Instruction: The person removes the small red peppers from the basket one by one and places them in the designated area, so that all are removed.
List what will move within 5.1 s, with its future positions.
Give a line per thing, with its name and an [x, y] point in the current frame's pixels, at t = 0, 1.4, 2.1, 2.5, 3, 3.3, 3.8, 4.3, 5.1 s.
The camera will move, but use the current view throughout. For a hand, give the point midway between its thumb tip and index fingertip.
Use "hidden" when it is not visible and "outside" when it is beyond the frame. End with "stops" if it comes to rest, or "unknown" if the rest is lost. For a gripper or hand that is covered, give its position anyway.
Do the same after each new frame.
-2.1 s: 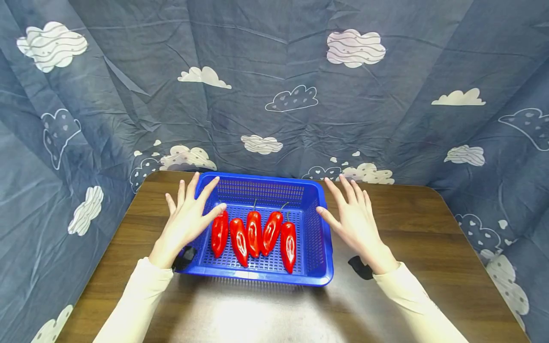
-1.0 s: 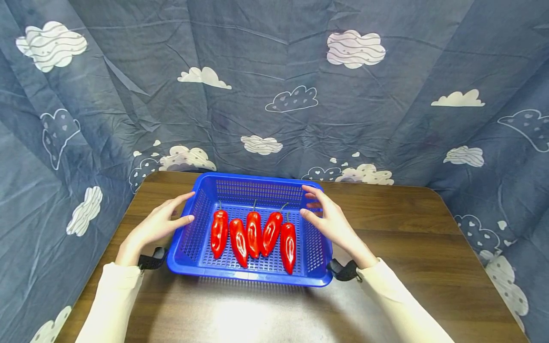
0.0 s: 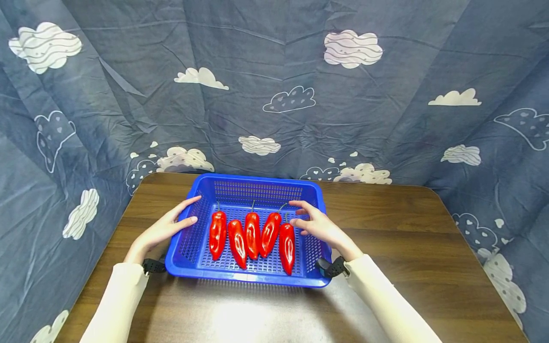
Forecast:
red pepper: [287, 248] [290, 249] [288, 248] [285, 240] [292, 230] [297, 226] [310, 222] [324, 221] [339, 223]
right hand: [297, 212] [287, 231] [287, 232] [286, 223] [292, 212] [298, 208] [312, 203] [326, 202] [342, 203]

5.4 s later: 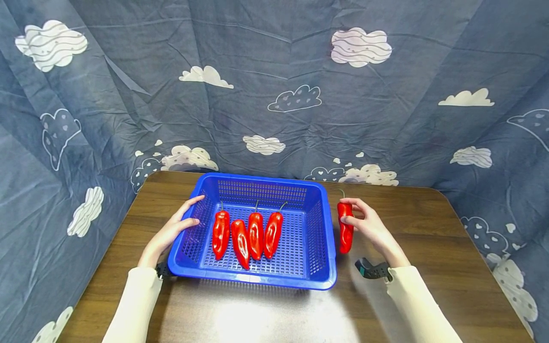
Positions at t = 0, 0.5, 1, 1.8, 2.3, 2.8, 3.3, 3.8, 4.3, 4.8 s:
red pepper: [346, 228] [345, 232] [343, 236] stops
right hand: [349, 208] [348, 214] [345, 219] [347, 221] [353, 219] [356, 211] [347, 202] [331, 199] [309, 202] [298, 204]

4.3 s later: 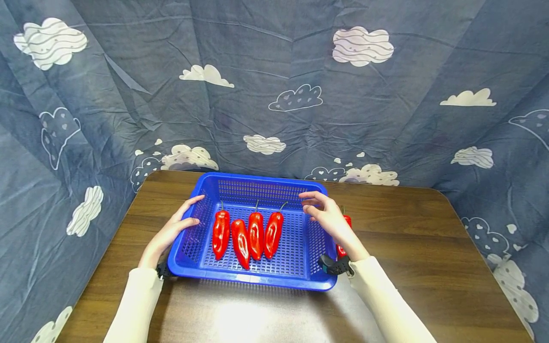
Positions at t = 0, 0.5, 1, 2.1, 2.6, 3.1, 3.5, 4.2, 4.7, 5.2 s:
red pepper: [273, 234] [273, 234] [273, 234] [273, 234] [272, 236] [271, 237] [270, 236] [271, 234] [272, 226] [275, 223]
right hand: [310, 202] [299, 204] [290, 205] [279, 217] [277, 223] [278, 224] [277, 222] [277, 220] [278, 211] [282, 207]

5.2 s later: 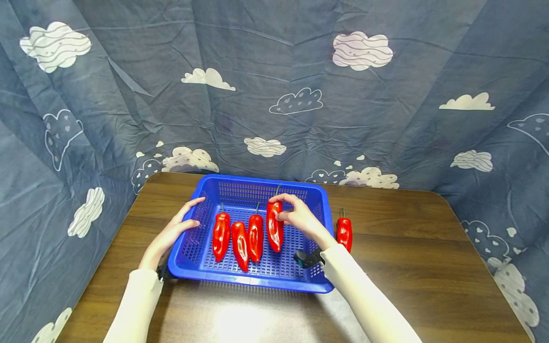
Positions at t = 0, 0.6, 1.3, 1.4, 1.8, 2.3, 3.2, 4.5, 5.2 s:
red pepper: [275, 225] [290, 223] [313, 221] [315, 221] [324, 222] [334, 225] [352, 233] [362, 243] [362, 243]
right hand: [282, 209] [297, 205] [321, 203] [323, 203] [331, 203] [342, 207] [360, 215] [369, 226] [368, 227]

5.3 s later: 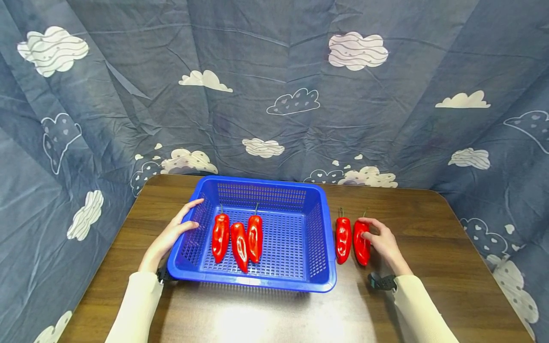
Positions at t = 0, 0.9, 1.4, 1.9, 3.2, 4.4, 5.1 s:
right hand: [368, 226] [372, 222] [372, 216] [357, 208] [298, 207] [268, 220] [261, 226]

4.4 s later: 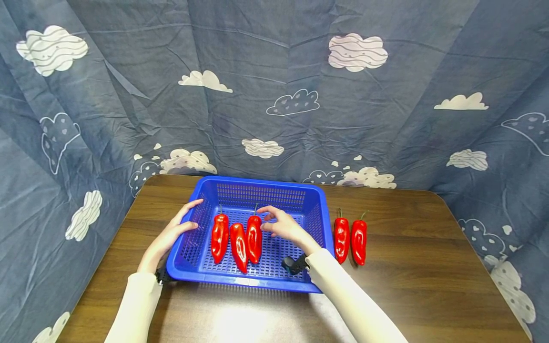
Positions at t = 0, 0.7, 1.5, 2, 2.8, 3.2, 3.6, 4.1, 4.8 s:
red pepper: [254, 239] [254, 240] [255, 242] [255, 239] [268, 230] [282, 226] [295, 225] [309, 224] [327, 224]
right hand: [267, 220] [260, 227] [258, 230] [258, 226] [270, 213] [283, 210] [296, 209] [311, 207] [330, 207]

